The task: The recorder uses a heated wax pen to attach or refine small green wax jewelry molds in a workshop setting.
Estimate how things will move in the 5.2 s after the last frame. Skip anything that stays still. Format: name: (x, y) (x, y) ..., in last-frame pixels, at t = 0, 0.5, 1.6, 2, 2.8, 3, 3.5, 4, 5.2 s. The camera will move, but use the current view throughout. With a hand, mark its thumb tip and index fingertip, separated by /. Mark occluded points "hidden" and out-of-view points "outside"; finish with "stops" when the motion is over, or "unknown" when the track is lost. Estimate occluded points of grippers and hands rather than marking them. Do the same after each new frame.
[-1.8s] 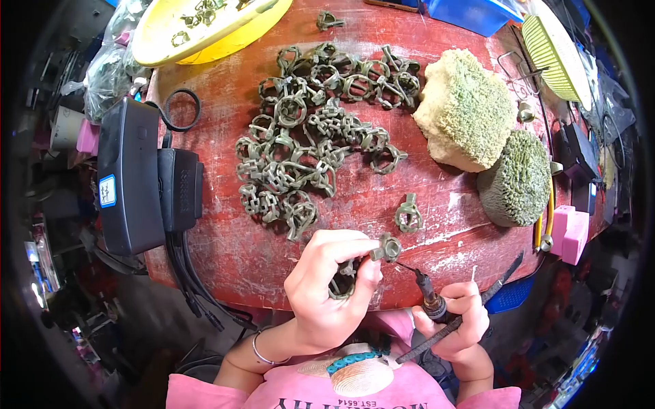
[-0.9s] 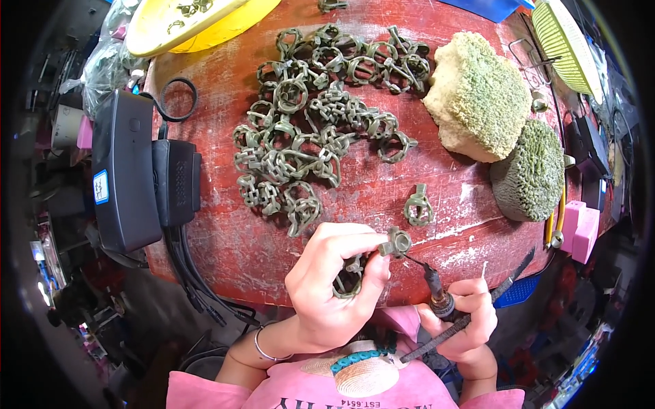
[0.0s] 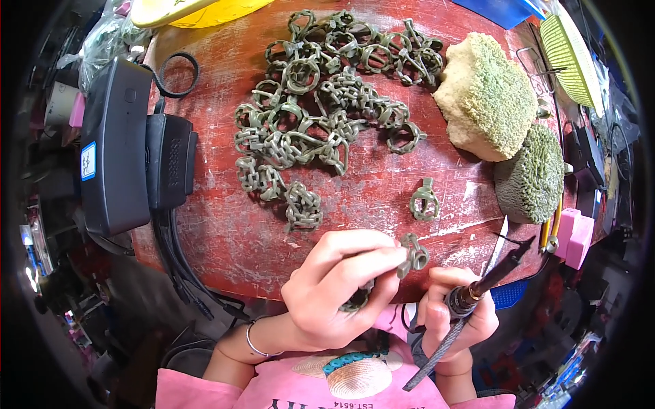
black heated wax pen: (471, 294) (476, 304) (496, 277) (480, 294) (499, 279) (497, 286) (511, 265) (467, 222) (457, 291)
thin metal scalpel with wrapped handle: (471, 305) (474, 309) (477, 281) (468, 297) (480, 294) (480, 297) (494, 296) (466, 272) (474, 311)
green wax ring mold: (411, 255) (419, 274) (442, 282) (435, 276) (447, 277) (445, 277) (393, 279) (376, 264) hidden
bunch of green wax ring molds: (357, 294) (359, 284) (368, 296) (357, 289) (369, 298) (365, 300) (330, 284) (332, 275) (347, 272)
green wax ring mold: (425, 202) (425, 202) (425, 202) (425, 202) (425, 202) (425, 202) (425, 202) (433, 214) (408, 237)
left hand: (387, 267)/(398, 244) (389, 290)/(413, 278) (412, 292)/(415, 271) (406, 290)/(403, 276) (421, 295)/(418, 271) (420, 298)/(412, 274) (349, 265)/(363, 263) (347, 266)/(369, 238) (386, 254)/(383, 238)
right hand: (407, 303)/(437, 267) (408, 299)/(434, 258) (467, 301)/(450, 287) (415, 305)/(440, 276) (466, 300)/(455, 284) (451, 301)/(463, 277) (457, 268)/(458, 261) (425, 238)/(445, 229) (424, 309)/(446, 285)

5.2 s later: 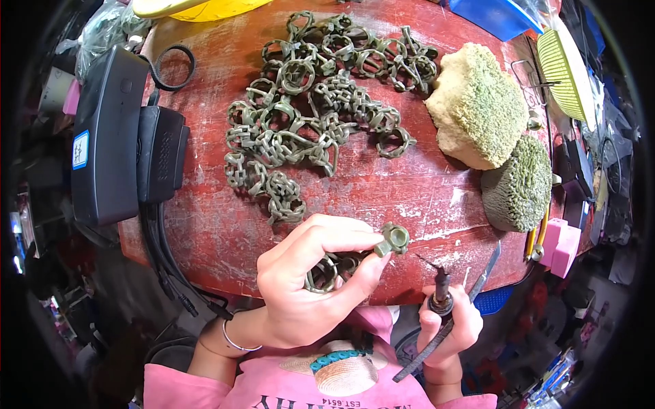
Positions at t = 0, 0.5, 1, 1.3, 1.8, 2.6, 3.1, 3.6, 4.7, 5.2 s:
black heated wax pen: (441, 294) (431, 290) (451, 296) (457, 279) (472, 279) (469, 279) (486, 279) (480, 286) (412, 240) (410, 244)
thin metal scalpel with wrapped handle: (457, 315) (454, 312) (461, 314) (460, 304) (463, 302) (459, 296) (464, 290) (463, 297) (418, 280) (417, 281)
bunch of green wax ring molds: (332, 272) (328, 269) (330, 270) (337, 284) (342, 283) (349, 281) (355, 278) (351, 296) (342, 264) (332, 266)
green wax ring mold: (393, 239) (393, 235) (394, 237) (399, 245) (411, 262) (419, 266) (424, 286) (423, 278) (392, 246) (388, 249)
left hand: (371, 255)/(368, 240) (370, 257)/(366, 237) (371, 254)/(367, 237) (370, 260)/(377, 248) (386, 286)/(394, 266) (392, 281)/(391, 254) (391, 282)/(414, 270) (396, 288)/(398, 273) (358, 258)/(360, 231) (352, 252)/(363, 239)
right hand: (408, 311)/(430, 289) (400, 309)/(431, 286) (428, 310)/(434, 289) (422, 297)/(429, 268) (411, 291)/(426, 260) (410, 294)/(426, 273) (426, 307)/(431, 291) (425, 297)/(438, 279) (393, 258)/(382, 256) (388, 263)/(385, 267)

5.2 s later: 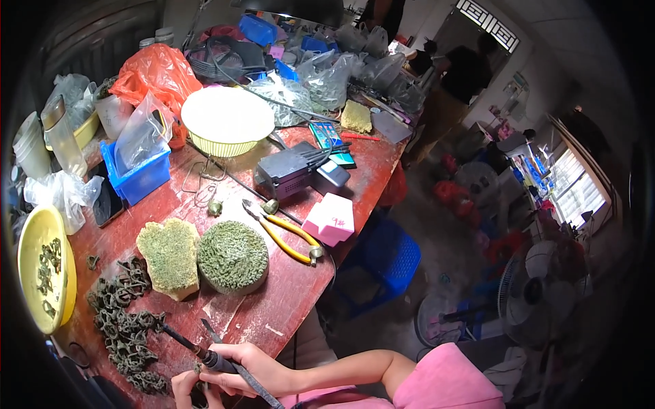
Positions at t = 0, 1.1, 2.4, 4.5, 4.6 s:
black heated wax pen: (207, 357) (157, 336) (222, 345) (217, 330) (214, 329)
thin metal scalpel with wrapped handle: (237, 366) (180, 343) (233, 354) (246, 341) (243, 339)
bunch of green wax ring molds: (202, 394) (168, 389) (184, 397) hidden hidden
green wax ring mold: hidden hidden (201, 360) (202, 339) (200, 338)
left hand: (204, 381)/(196, 372) (186, 394)/(147, 377) (196, 391)/(182, 374) (266, 358)/(260, 347) (265, 364)/(259, 352)
right hand: (204, 374)/(212, 375) (161, 344)/(159, 328) (215, 373)/(212, 363) (217, 350)/(212, 344) (217, 351)/(211, 344)

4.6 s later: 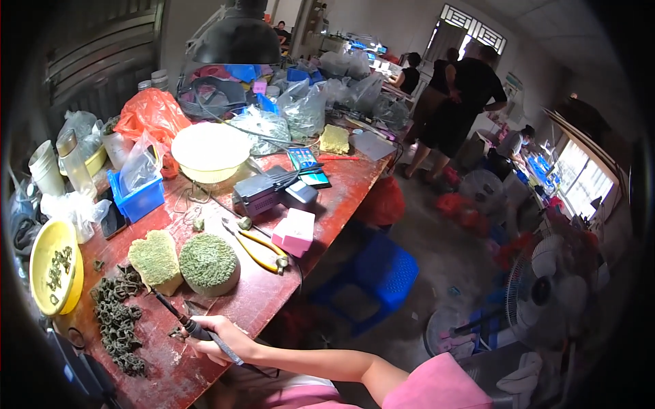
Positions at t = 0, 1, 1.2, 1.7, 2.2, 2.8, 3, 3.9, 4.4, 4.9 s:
black heated wax pen: (188, 324) (214, 314) (218, 327) (225, 337) (226, 340) (240, 350) (238, 351) (241, 343) (232, 339) (221, 333)
thin metal scalpel with wrapped handle: (213, 335) (230, 327) (220, 333) (223, 338) (225, 341) (250, 347) (247, 346) (246, 343) (235, 345) (221, 339)
green wax ring mold: (178, 332) (193, 327) (195, 336) (200, 345) (198, 348) (177, 347) (175, 348) (179, 347) (185, 349) (201, 350)
left hand: (254, 375)/(249, 364) (83, 272)/(80, 265) (166, 335)/(162, 323) (192, 358)/(184, 348) (191, 359)/(180, 350) (183, 359)/(169, 354) (182, 360)/(168, 353) (186, 361)/(171, 354) (197, 364)/(174, 351) (205, 368)/(181, 355)
right hand: (189, 343)/(185, 338) (207, 337)/(203, 332) (204, 345)/(201, 340) (213, 355)/(207, 347) (216, 365)/(207, 346) (234, 374)/(244, 353) (232, 374)/(244, 354) (224, 357)/(252, 351) (225, 370)/(221, 348) (215, 362)/(208, 347)

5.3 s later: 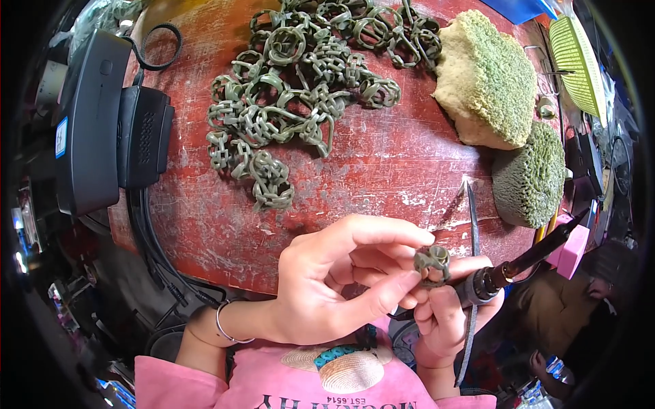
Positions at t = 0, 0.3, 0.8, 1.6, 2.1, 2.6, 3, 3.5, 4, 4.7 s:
black heated wax pen: (493, 278) (497, 281) (507, 289) (502, 296) (497, 284) (444, 125) (433, 162) (494, 302) (441, 296) (430, 288)
thin metal scalpel with wrapped handle: (474, 286) (477, 284) (480, 288) (474, 299) (468, 292) (464, 195) (455, 209) (486, 311) (461, 311) (458, 307)
green wax ring mold: (432, 263) (441, 278) (448, 280) (437, 306) (427, 278) (340, 259) (305, 263) (328, 284) (318, 257) (321, 260)
green wax ring mold: (381, 93) (381, 93) (381, 93) (381, 93) (381, 93) (381, 93) (390, 163) (404, 281) (383, 235) (384, 231)
left hand: (407, 286)/(419, 231) (394, 270)/(420, 259) (414, 294)/(418, 269) (403, 301)/(422, 290) (393, 297)/(393, 273) (329, 259)/(330, 264) (316, 277)/(301, 234) (382, 286)/(383, 260) (361, 249)/(358, 229) (368, 252)/(362, 225)
right hand: (425, 288)/(441, 269) (435, 296)/(448, 285) (442, 304)/(451, 282) (456, 321)/(449, 298) (453, 294)/(444, 288) (406, 146)/(403, 142) (399, 186)/(417, 168) (414, 295)/(438, 283) (402, 318)/(433, 292) (396, 311)/(431, 288)

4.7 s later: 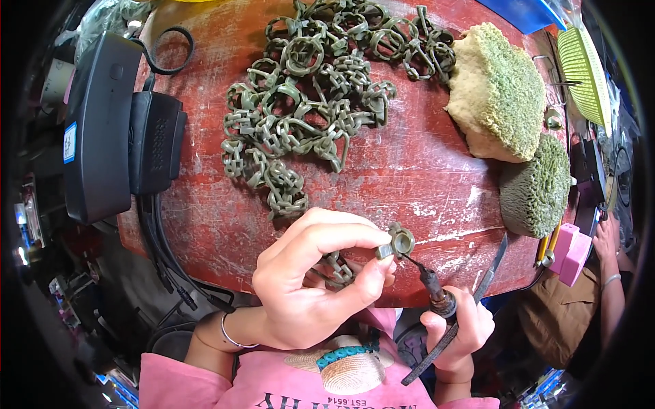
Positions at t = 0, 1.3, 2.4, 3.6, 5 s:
black heated wax pen: (437, 294) (477, 292) (497, 299) (473, 274) (459, 294)
thin metal scalpel with wrapped handle: (464, 313) (466, 301) (476, 306) (454, 299) (465, 314)
green wax ring mold: (335, 269) (344, 274) (359, 300) (305, 301) (327, 282)
green wax ring mold: (397, 242) (415, 274) (439, 298) (326, 303) hidden
green wax ring mold: (288, 201) (288, 201) (288, 201) (288, 201) (396, 263)
left hand: (379, 261)/(375, 236) (397, 277)/(394, 250) (415, 331)/(420, 266) (350, 330)/(365, 281) (374, 276)/(375, 262)
right hand: (403, 317)/(438, 294) (412, 300)/(429, 276) (446, 312)/(451, 293) (409, 270)/(404, 258) (417, 308)/(431, 269)

